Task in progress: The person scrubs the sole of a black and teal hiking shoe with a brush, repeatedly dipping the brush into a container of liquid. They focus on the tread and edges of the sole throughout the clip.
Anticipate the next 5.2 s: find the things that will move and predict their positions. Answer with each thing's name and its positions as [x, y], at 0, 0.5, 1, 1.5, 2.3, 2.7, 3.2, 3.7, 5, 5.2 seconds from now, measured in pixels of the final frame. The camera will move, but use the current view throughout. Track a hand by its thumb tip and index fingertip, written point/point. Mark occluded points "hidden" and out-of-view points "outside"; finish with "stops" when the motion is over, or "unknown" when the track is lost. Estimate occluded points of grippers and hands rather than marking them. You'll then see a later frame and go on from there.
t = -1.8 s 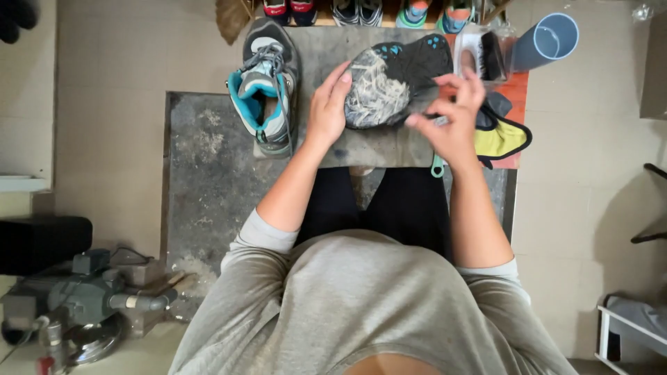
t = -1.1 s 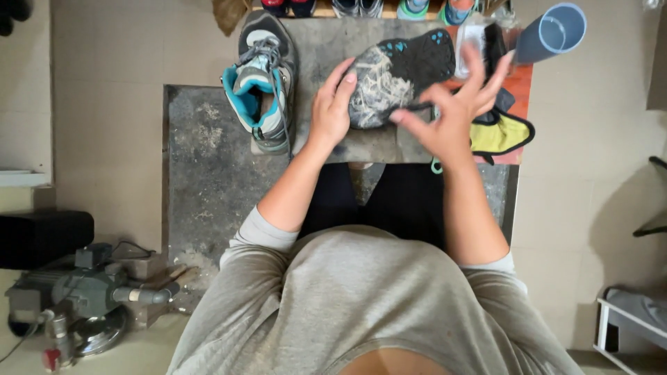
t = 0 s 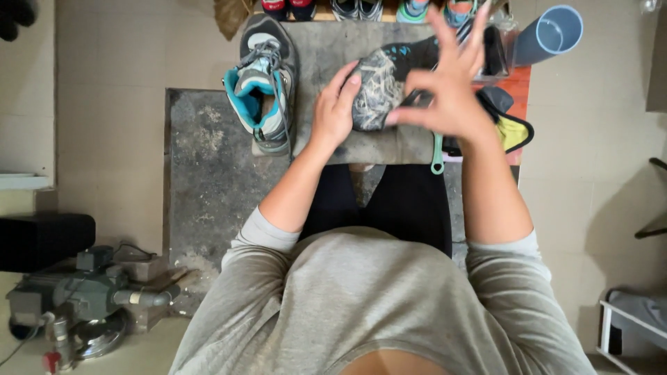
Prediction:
black and teal hiking shoe with soapy sole: [396, 77] [394, 76] [393, 75] [394, 79] [390, 84] [393, 85] [382, 102] [377, 129] [369, 104] [369, 103]
small thin black brush: [418, 94] [417, 94] [433, 73] [418, 91] [404, 104] [417, 98] [407, 123] [399, 157] [395, 145] [391, 141]
left hand: [355, 77]/[358, 62] [352, 77]/[356, 64] [348, 75]/[354, 64] [350, 81]/[354, 68] [350, 88]/[354, 74] [349, 92]/[352, 76] [339, 128]/[335, 110] [361, 169]/[340, 135] [350, 144]/[329, 120] [338, 144]/[323, 122]
right hand: [384, 113]/[408, 99] [382, 112]/[407, 100] [396, 76]/[427, 79] [381, 100]/[407, 92] [366, 116]/[399, 110] [376, 100]/[408, 100] [389, 120]/[408, 130] [382, 152]/[400, 154] [393, 140]/[397, 148] [379, 138]/[397, 139]

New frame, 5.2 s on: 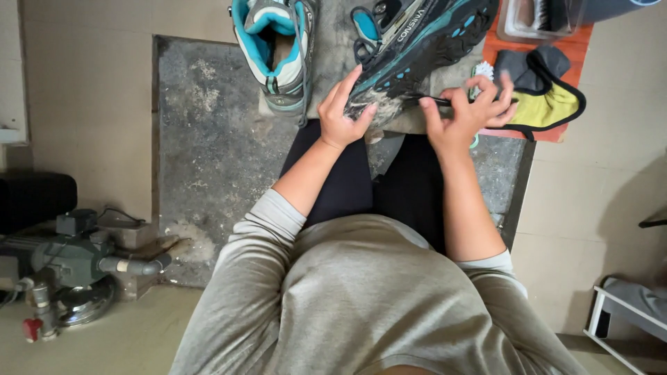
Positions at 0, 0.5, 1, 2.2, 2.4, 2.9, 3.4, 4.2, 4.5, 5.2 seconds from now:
black and teal hiking shoe with soapy sole: [419, 50] [418, 46] [419, 46] [415, 45] [413, 40] [412, 35] [414, 39] [415, 44] [417, 41] [421, 42]
small thin black brush: [438, 101] [432, 90] [407, 92] [444, 60] [413, 74] [407, 80] [442, 66] [426, 83] [428, 86] [432, 85]
right hand: [426, 96]/[443, 100] [399, 86]/[427, 77] [380, 102]/[411, 88] [419, 46]/[447, 61] [386, 63]/[422, 71] [375, 72]/[414, 78] [417, 60]/[444, 65] [406, 84]/[432, 85] stops

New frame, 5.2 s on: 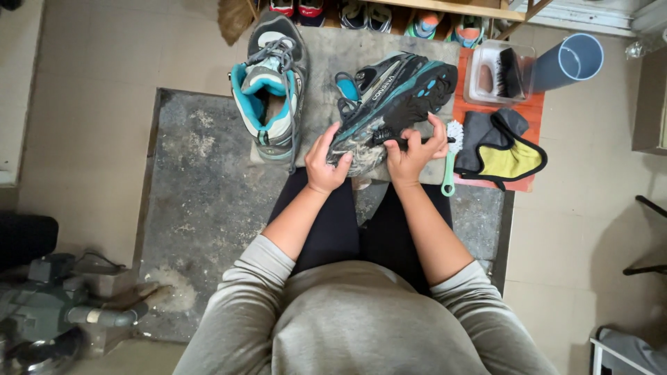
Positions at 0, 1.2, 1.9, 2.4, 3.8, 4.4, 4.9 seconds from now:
black and teal hiking shoe with soapy sole: [392, 107] [408, 97] [415, 95] stops
small thin black brush: [405, 142] [424, 132] [425, 139] [413, 151] [421, 145] [427, 138] [431, 129]
left hand: [351, 153]/[338, 123] [386, 123]/[370, 96] [392, 112]/[382, 90] [390, 114]/[386, 91] stops
right hand: [384, 144]/[405, 141] [408, 131]/[426, 133] [424, 136]/[420, 143] [401, 143]/[413, 157] [395, 136]/[422, 133] [400, 130]/[432, 126] [406, 121]/[438, 122]

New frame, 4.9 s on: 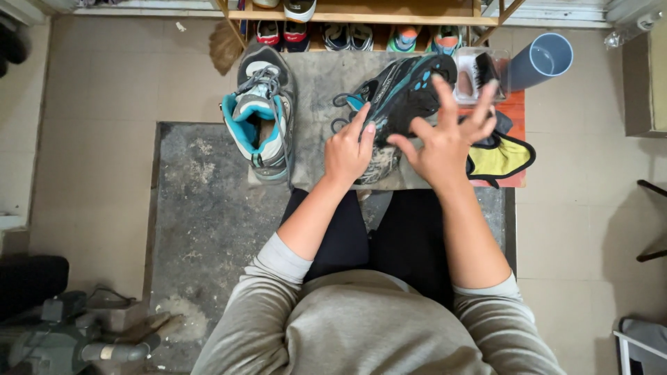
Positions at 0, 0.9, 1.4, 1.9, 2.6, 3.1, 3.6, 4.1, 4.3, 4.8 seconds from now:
small thin black brush: [412, 136] [417, 133] [413, 142] [402, 151] [427, 130] [415, 150] [413, 157] [426, 151] [431, 146] [497, 103]
left hand: [372, 127]/[369, 103] [371, 127]/[368, 105] [370, 128]/[368, 106] [371, 129]/[368, 106] [370, 129]/[367, 107] [370, 128]/[368, 107] [371, 127]/[369, 107] [384, 132]/[366, 108] [386, 135]/[364, 109] [386, 137]/[365, 110]
right hand: [387, 132]/[418, 129] [394, 129]/[420, 134] [387, 144]/[417, 138] [378, 160]/[400, 147] [403, 128]/[432, 128] [390, 151]/[415, 148] [392, 156]/[411, 158] [405, 147]/[425, 154] [414, 143]/[436, 154] [483, 112]/[496, 110]

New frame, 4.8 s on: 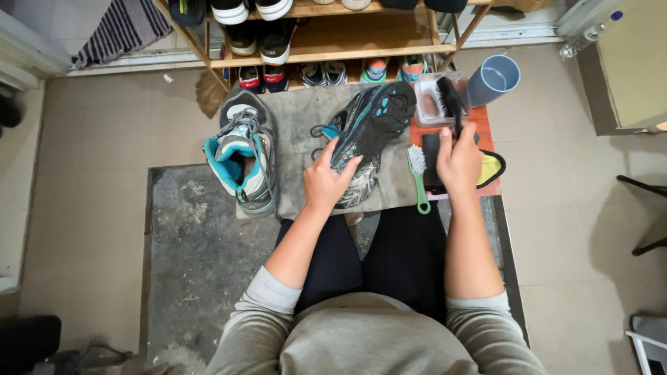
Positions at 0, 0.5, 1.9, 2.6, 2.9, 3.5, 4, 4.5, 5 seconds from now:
small thin black brush: [457, 121] [444, 117] [388, 164] [383, 158] [379, 160] [382, 152] [375, 158] [374, 155] [392, 137]
left hand: [360, 161]/[338, 139] [359, 160]/[338, 138] [340, 153]/[334, 138] [338, 155]/[335, 139] [336, 155]/[333, 138] [336, 156]/[333, 138] [333, 155]/[335, 138] [341, 171]/[333, 138] [367, 180]/[337, 136]
right hand: [446, 130]/[457, 127] [450, 127]/[445, 117] [371, 161]/[394, 155] [355, 164]/[381, 151] [352, 168]/[379, 155] [356, 155]/[384, 147] [352, 165]/[379, 155] [350, 157]/[377, 151] [369, 133]/[394, 134]

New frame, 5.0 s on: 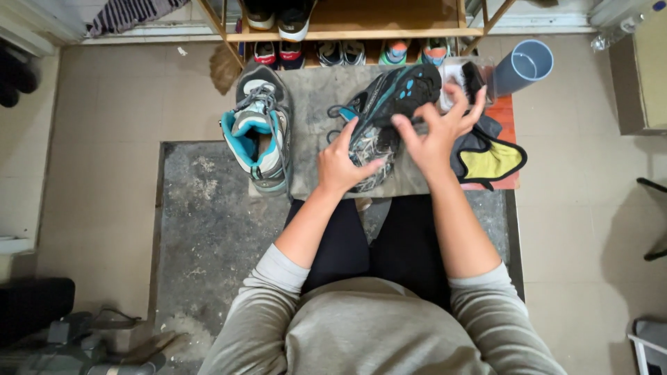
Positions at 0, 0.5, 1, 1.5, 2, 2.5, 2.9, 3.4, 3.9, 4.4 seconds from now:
small thin black brush: [415, 122] [417, 122] [401, 139] [410, 130] [412, 131] [399, 147] [424, 128] [411, 140] [397, 153] [411, 141]
left hand: [385, 165]/[357, 117] [384, 155]/[357, 119] [384, 157]/[359, 120] [386, 157]/[360, 121] [384, 156]/[358, 124] [380, 158]/[357, 124] [383, 157]/[357, 123] [383, 157]/[355, 124] [370, 154]/[352, 125] [363, 143]/[356, 124]
right hand: [391, 116]/[417, 118] [394, 115]/[420, 118] [378, 136]/[403, 135] [386, 125]/[413, 128] [387, 129]/[417, 124] [374, 151]/[402, 140] [399, 124]/[430, 125] [384, 135]/[415, 132] [373, 155]/[401, 147] [393, 136]/[418, 139]

